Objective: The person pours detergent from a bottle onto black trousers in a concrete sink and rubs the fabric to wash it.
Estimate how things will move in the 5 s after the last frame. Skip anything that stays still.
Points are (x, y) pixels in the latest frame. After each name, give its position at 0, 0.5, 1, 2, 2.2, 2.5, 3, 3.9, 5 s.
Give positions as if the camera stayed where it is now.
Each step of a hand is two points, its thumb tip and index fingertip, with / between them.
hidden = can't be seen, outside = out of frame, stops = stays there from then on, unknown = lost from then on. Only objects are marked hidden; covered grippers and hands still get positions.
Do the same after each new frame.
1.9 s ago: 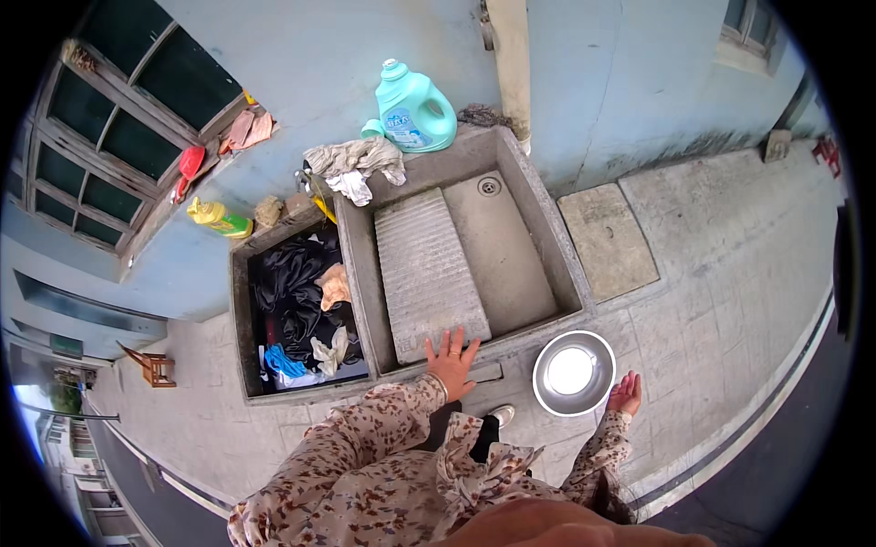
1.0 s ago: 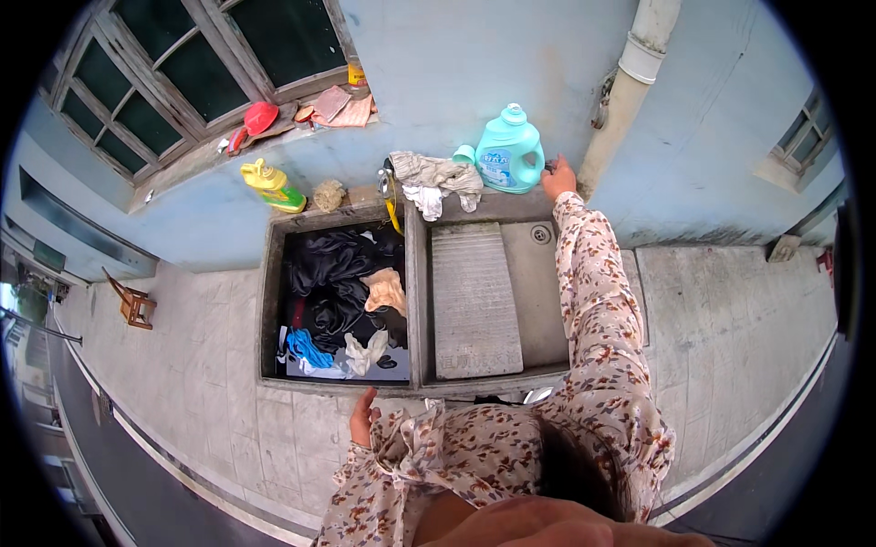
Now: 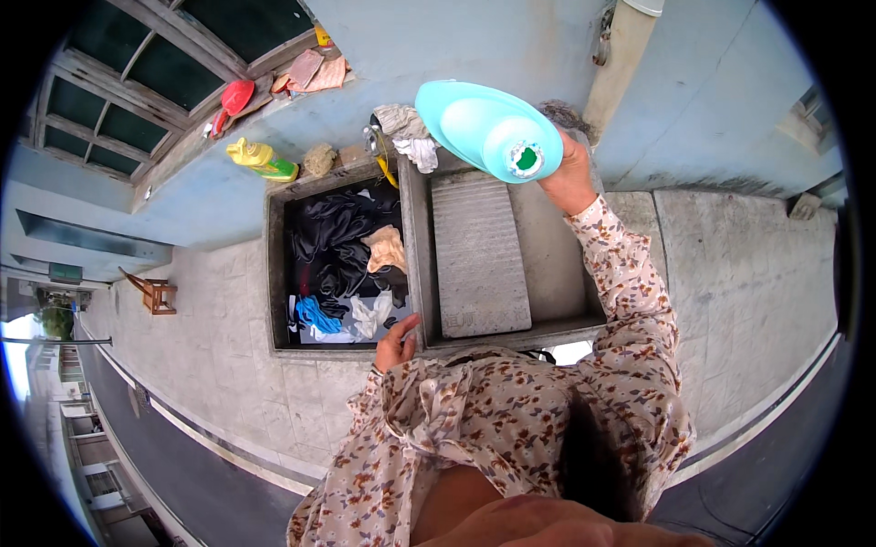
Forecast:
turquoise detergent bottle: (490, 130) (419, 164) (417, 222) (408, 204) (404, 217) (397, 285) (428, 298) (543, 116) (522, 108)
left hand: (411, 336)/(413, 317) (396, 352)/(396, 335) (392, 355)/(392, 338) (402, 354)/(400, 334) (402, 353)/(402, 334) (401, 354)/(401, 335) (402, 354)/(402, 334) (415, 374)/(412, 355) (414, 374)/(407, 353)
right hand: (520, 154)/(524, 128) (453, 178)/(455, 118) (457, 170)/(435, 126) (384, 178)/(368, 127) (363, 177)/(347, 132) (397, 196)/(380, 151) (403, 183)/(390, 144) (554, 131)/(560, 119) (550, 121)/(568, 101)

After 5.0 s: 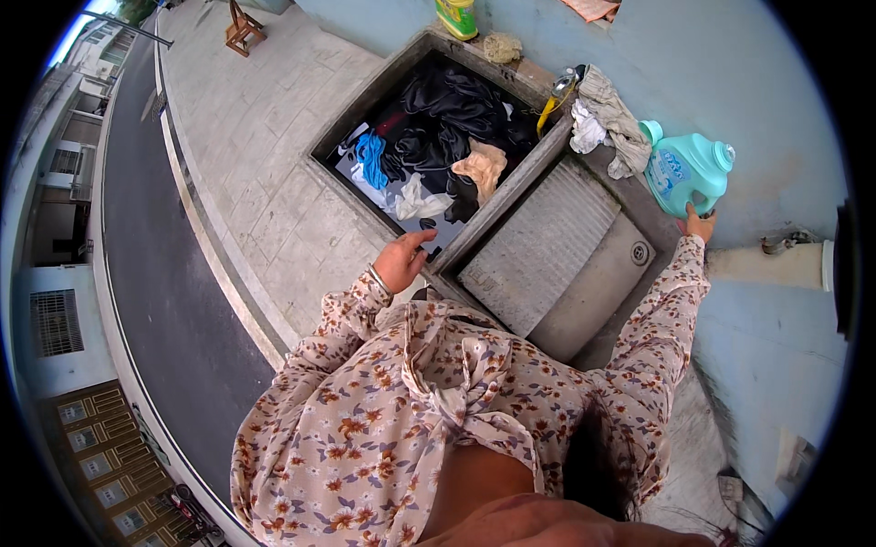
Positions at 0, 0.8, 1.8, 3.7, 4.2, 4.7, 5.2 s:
turquoise detergent bottle: (687, 174) (724, 180) stops
black trousers: (422, 150) (422, 150) (431, 158) (464, 191) (428, 177) (436, 183) (448, 188)
left hand: (420, 254)/(434, 232) (437, 57)/(450, 48) (421, 226)/(424, 200) (447, 183)/(465, 171) (380, 176)/(375, 158) (383, 198)/(391, 169) (395, 200)/(384, 167)
right hand: (688, 202)/(709, 208) (512, 163)/(506, 152) (463, 182)/(457, 146) (457, 252)/(462, 236) (437, 248)/(428, 216) (488, 204)/(503, 177) (511, 179)/(516, 176)

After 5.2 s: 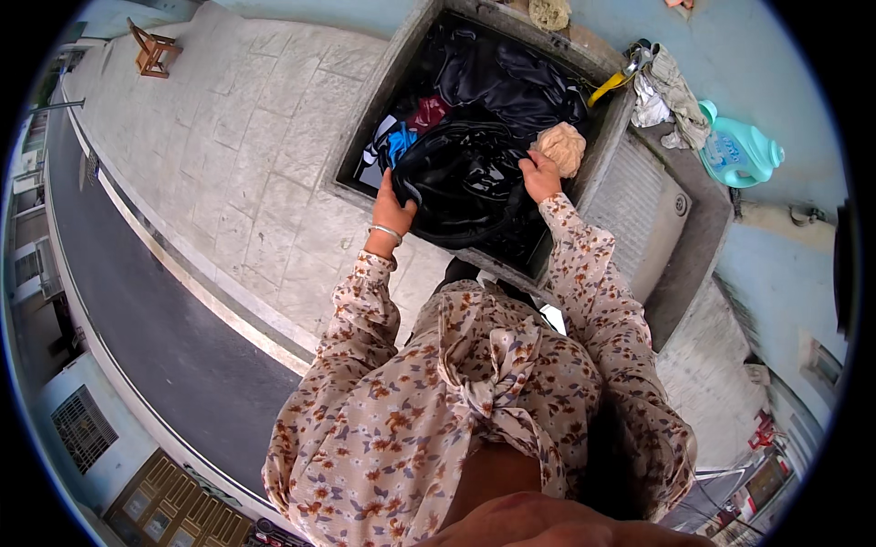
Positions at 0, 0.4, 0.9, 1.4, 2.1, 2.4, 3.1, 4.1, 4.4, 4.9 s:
black trousers: (463, 185) (461, 133) (473, 163) (466, 177) (501, 182) (500, 182) (478, 187) (467, 206) (460, 209) (456, 169)
left hand: (407, 199)/(388, 168) (359, 116)/(364, 83) (402, 130)/(415, 101) (403, 155)/(407, 126) (459, 247)/(461, 205) (455, 257)/(474, 223) (466, 243)/(453, 196) (421, 198)/(424, 169) (440, 166)/(446, 126) (421, 86)/(452, 66)
right hand: (521, 158)/(524, 150) (566, 123)/(556, 107) (539, 182)/(545, 156) (512, 155)/(519, 139) (600, 175)/(593, 150) (598, 190)/(593, 166) (535, 185)/(531, 165) (513, 194)/(513, 167) (479, 170)/(478, 138) (470, 242)/(470, 199)

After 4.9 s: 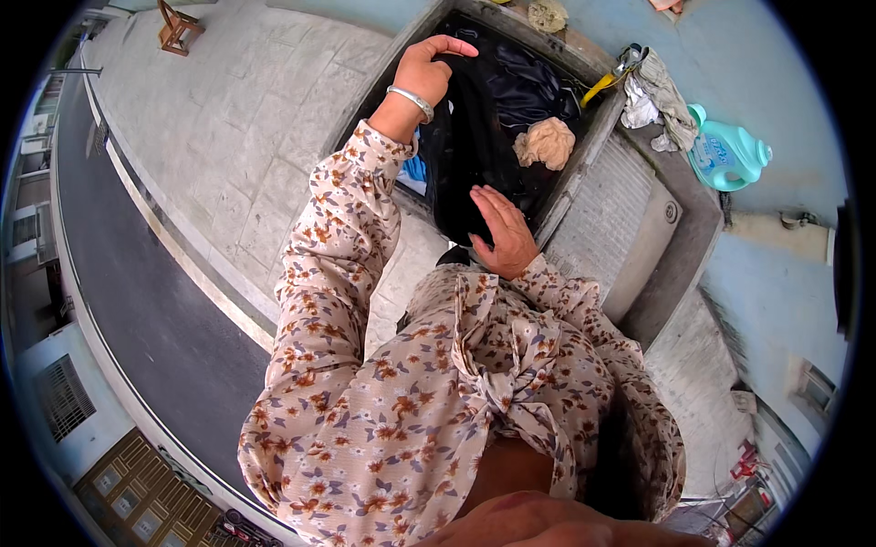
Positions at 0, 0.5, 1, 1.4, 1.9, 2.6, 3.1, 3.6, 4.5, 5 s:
black trousers: (469, 157) (496, 89) outside (528, 81) (528, 88) (544, 110) (512, 149) (481, 174) (519, 176) (676, 134)
left hand: (441, 73)/(474, 56) (389, 2)/outside unknown
right hand: (477, 236)/(481, 190) (599, 118)/(608, 107) unknown

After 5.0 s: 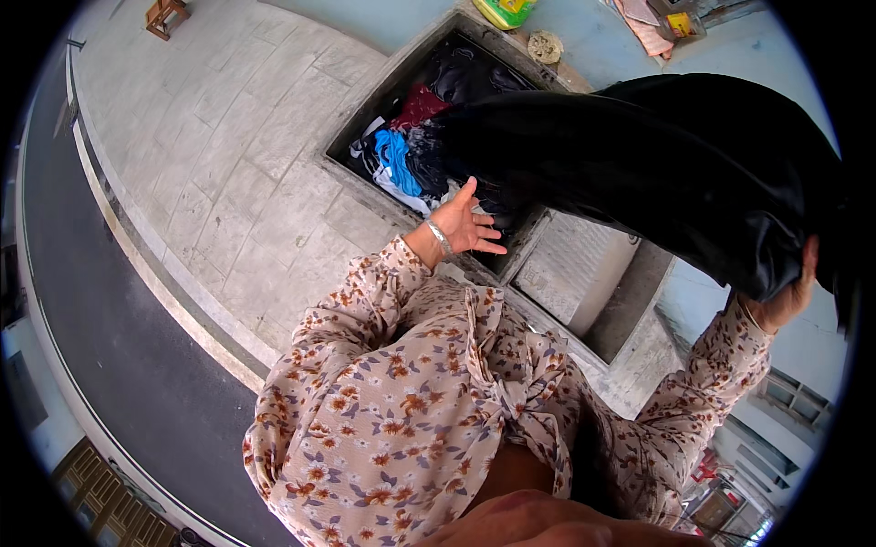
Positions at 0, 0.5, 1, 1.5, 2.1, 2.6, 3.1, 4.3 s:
black trousers: (643, 164) (677, 315) (702, 296) (578, 159) (559, 146) (512, 133) (509, 137) (523, 147)
left hand: (472, 175)/(481, 198) (499, 139)/(538, 150) (647, 23)/(683, 60) (509, 108)/(499, 130) (534, 74)/(547, 85) (446, 138)/(452, 130) (441, 141)/(443, 137) (495, 204)/(484, 196)
right hand: (804, 258)/(805, 222) (766, 456)/(778, 431) (723, 471)/(743, 444) (630, 237)/(641, 222) (586, 206)/(591, 176) (530, 211)/(540, 179) (523, 141)/(529, 127) (539, 152)/(532, 150)

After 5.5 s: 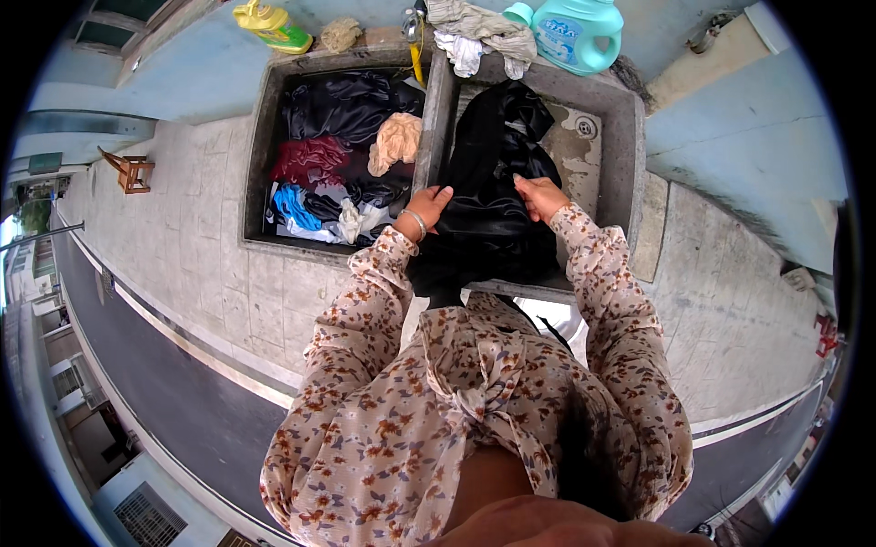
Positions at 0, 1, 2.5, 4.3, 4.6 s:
black trousers: (493, 191) (494, 194) (480, 239) (519, 215) (514, 225)
left hand: (448, 189)/(442, 188) (443, 192)/(445, 186) (403, 243)/(410, 228) (434, 254)/(441, 236) (432, 241)/(438, 227)
right hand: (511, 181)/(509, 196) (493, 254)/(498, 247) (606, 267)/(612, 261) (607, 95)/(612, 98) (635, 103)/(639, 109)

